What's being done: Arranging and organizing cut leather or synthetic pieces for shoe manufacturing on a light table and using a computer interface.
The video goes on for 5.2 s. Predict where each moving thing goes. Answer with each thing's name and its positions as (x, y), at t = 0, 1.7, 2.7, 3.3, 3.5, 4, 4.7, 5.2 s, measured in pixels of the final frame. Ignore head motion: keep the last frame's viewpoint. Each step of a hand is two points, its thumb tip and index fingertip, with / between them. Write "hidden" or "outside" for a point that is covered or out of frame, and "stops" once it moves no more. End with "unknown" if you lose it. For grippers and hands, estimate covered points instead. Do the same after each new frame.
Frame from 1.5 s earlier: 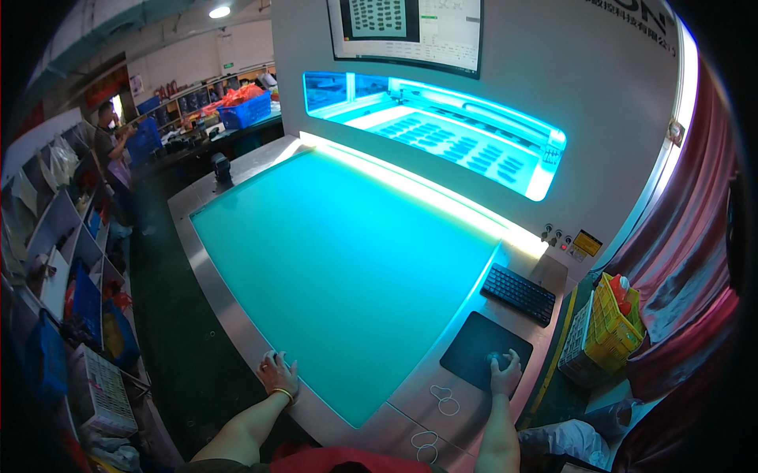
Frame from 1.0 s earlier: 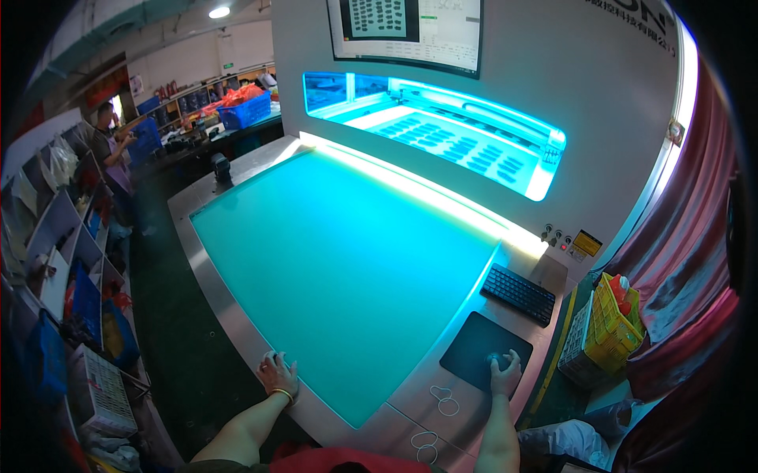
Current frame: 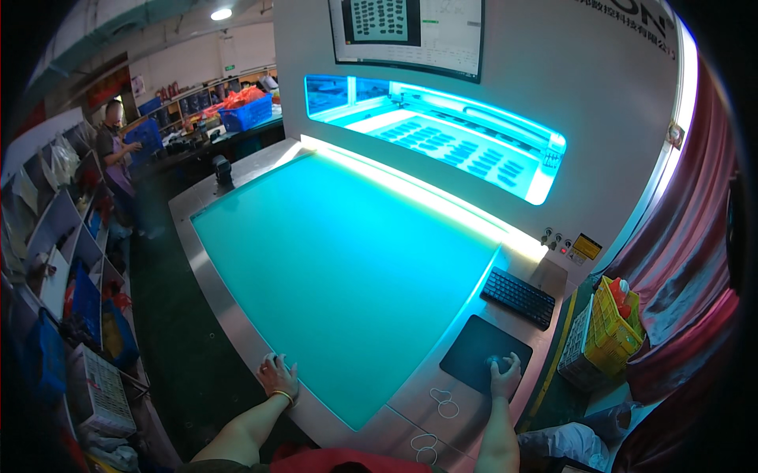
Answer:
stack of black leather pieces: (221, 164) (221, 164) (221, 164) (221, 164) (221, 164) (221, 164) (224, 163) (193, 195)
white rubber band: hidden hidden hidden hidden hidden hidden (228, 165) (190, 197)
left hand: (295, 367)/(281, 356) (295, 366)/(282, 357) (296, 366)/(281, 356) (300, 372)/(287, 361) (298, 383)/(289, 370) (194, 322)/(197, 322) (163, 257)/(165, 258) (191, 213)/(201, 196)
right hand: (493, 364)/(512, 353) (494, 363)/(513, 353) (495, 364)/(512, 354) (521, 356)/(530, 353) (532, 342)/(539, 343) (310, 252)/(317, 253) (231, 177)/(235, 161) (202, 203)/(207, 197)

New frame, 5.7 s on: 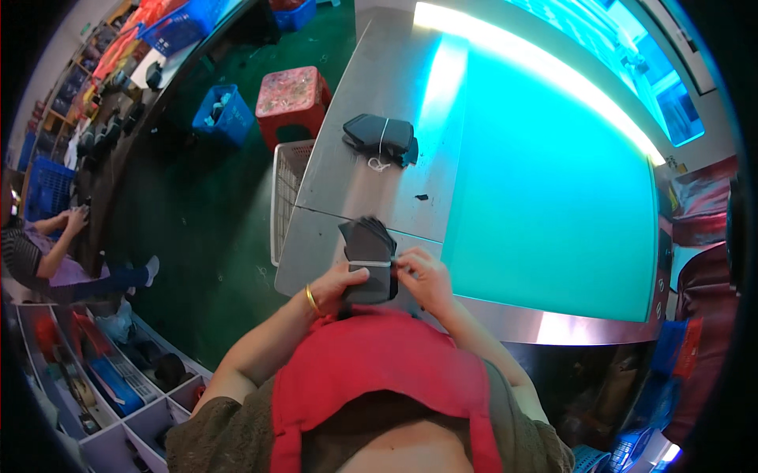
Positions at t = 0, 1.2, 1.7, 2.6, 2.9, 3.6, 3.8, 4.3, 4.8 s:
stack of black leather pieces: (370, 258) (354, 236) (356, 226) (350, 272) (316, 281) (300, 296) (343, 245) (507, 231) (518, 142)
white rubber band: (370, 264) (358, 266) (392, 231) (391, 218) stops
left hand: (364, 265)/(383, 265) (340, 227)/(354, 226) (362, 251)/(337, 207) (341, 249)/(349, 240) (305, 285)/(323, 271) (284, 289)/(305, 275) (344, 253)/(346, 234) (499, 253)/(500, 219) (505, 156)/(499, 139)
right hand: (400, 269)/(398, 261) (374, 297)/(392, 292) (389, 238)/(395, 209) (376, 274)/(360, 257) (371, 230)/(352, 215) (366, 245)/(366, 234) (363, 258)/(374, 235) (505, 239)/(507, 228) (514, 152)/(511, 140)

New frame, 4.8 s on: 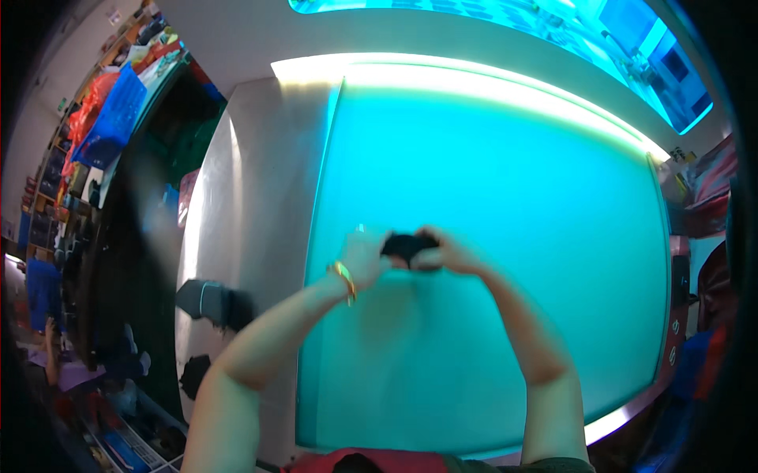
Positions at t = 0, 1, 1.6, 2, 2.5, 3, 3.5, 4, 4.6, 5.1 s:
stack of black leather pieces: (410, 250) (398, 146) (386, 332) (383, 382) (463, 142) (451, 144) (460, 298) (380, 380) hidden hidden
black leather piece: hidden hidden hidden (379, 361) (378, 345) (375, 340) stops
black leather piece: hidden hidden hidden hidden hidden hidden hidden hidden (468, 339) (367, 421)
left hand: (403, 265)/(396, 237) (397, 180)/(396, 126) (388, 359)/(385, 307) (380, 409)/(377, 371) (373, 371)/(379, 344) (370, 364)/(374, 340) (370, 357)/(373, 331) (371, 352)/(378, 332) (386, 391)/(402, 368) (386, 393)/(404, 369)
right hand: (414, 260)/(414, 235) (401, 143)/(404, 129) (390, 334)/(396, 305) (381, 403)/(388, 376) (466, 149)/(468, 134) (443, 145)/(454, 126) (451, 303)/(470, 263) (376, 400)/(379, 371) (450, 370)/(465, 335) (376, 438)/(378, 410)

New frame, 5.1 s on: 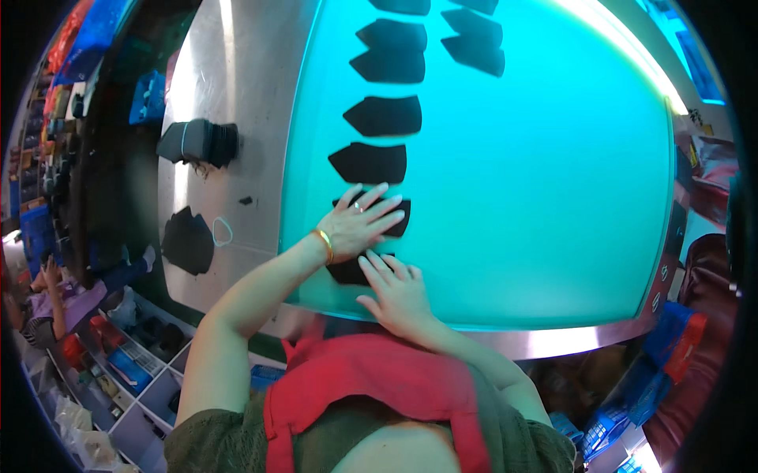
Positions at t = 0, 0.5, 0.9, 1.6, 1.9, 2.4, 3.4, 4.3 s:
small stack of black leather pieces: (188, 241) (188, 241) (188, 241) (188, 241) (188, 241) (188, 241) (188, 241) (308, 269)
black leather piece: outside outside outside outside (460, 10) (469, 18) stops
black leather piece: (473, 8) (473, 8) (473, 8) (473, 8) (473, 8) (473, 24) (472, 50) (472, 50)
black leather piece: (474, 26) (474, 26) (474, 26) (474, 26) (480, 44) (455, 72) (474, 91) (474, 91)
left hand: (379, 241)/(400, 213) (391, 259)/(404, 213) (415, 129)/(402, 79) (443, 124)/(436, 74) (485, 122)/(480, 73) (470, 147)/(466, 94) (352, 299)/(356, 283) (314, 291)/(293, 262)
right hand: (366, 293)/(369, 258) (394, 141)/(404, 102) (396, 68)/(408, 39) (473, 1)/outside (459, 24)/(477, 9) unknown

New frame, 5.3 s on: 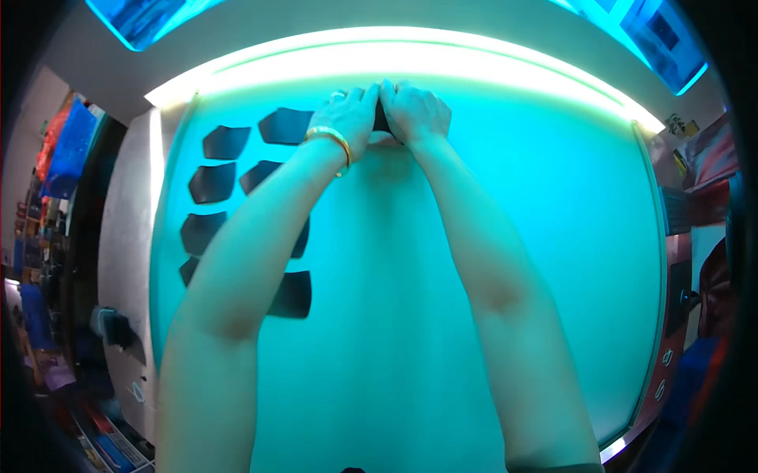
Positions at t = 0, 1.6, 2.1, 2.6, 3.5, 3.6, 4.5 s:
small stack of black leather pieces: (381, 115) (354, 419) (399, 416) (291, 338) (308, 446) (314, 444) hidden
black leather piece: hidden hidden hidden (370, 443) (370, 443) (370, 443) (395, 401)
left hand: (387, 143)/(372, 92) (348, 434)/(341, 424) (396, 444)/(391, 417) (293, 352)/(281, 299) (301, 448)/(296, 431) (304, 458)/(304, 444) (302, 446)/(305, 433)
right hand: (385, 95)/(399, 103) (357, 444)/(370, 426) (401, 400)/(415, 400) (303, 333)/(303, 309) (319, 456)/(311, 441) (327, 462)/(322, 450) (414, 395)/(401, 381)

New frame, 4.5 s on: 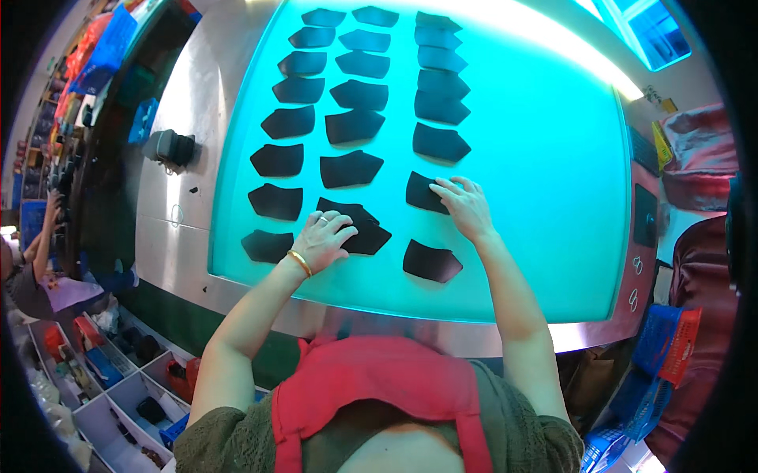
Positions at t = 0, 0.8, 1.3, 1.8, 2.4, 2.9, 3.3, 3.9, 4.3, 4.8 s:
black leather piece: (346, 216) (352, 221) (350, 207) (356, 175) (354, 220) stops
black leather piece: (362, 239) (351, 269) (351, 269) (351, 269) (351, 269) (347, 265) (343, 260) stops
black leather piece: (441, 109) (441, 109) (441, 109) (441, 109) (441, 109) (441, 109) (441, 109) (437, 126) (440, 135) (440, 135)
black leather piece: (431, 263) (425, 250) (428, 243) (428, 243) (428, 243) (420, 255) stops
left hand: (342, 253)/(353, 228) (345, 236)/(348, 215) (351, 238)/(351, 228) (348, 190)/(351, 152) (339, 249)/(346, 226) (342, 274)/(349, 254) (361, 153)/(358, 132) (428, 120)/(432, 110) (435, 112)/(439, 98) (431, 110)/(437, 101)
right hand: (442, 201)/(434, 185) (420, 268)/(413, 246) (422, 209)/(426, 185) (382, 177)/(391, 158) (389, 247)/(381, 229) (428, 259)/(430, 236) (437, 152)/(444, 136) (451, 121)/(455, 117) (441, 36)/(440, 28) (443, 76)/(439, 61)

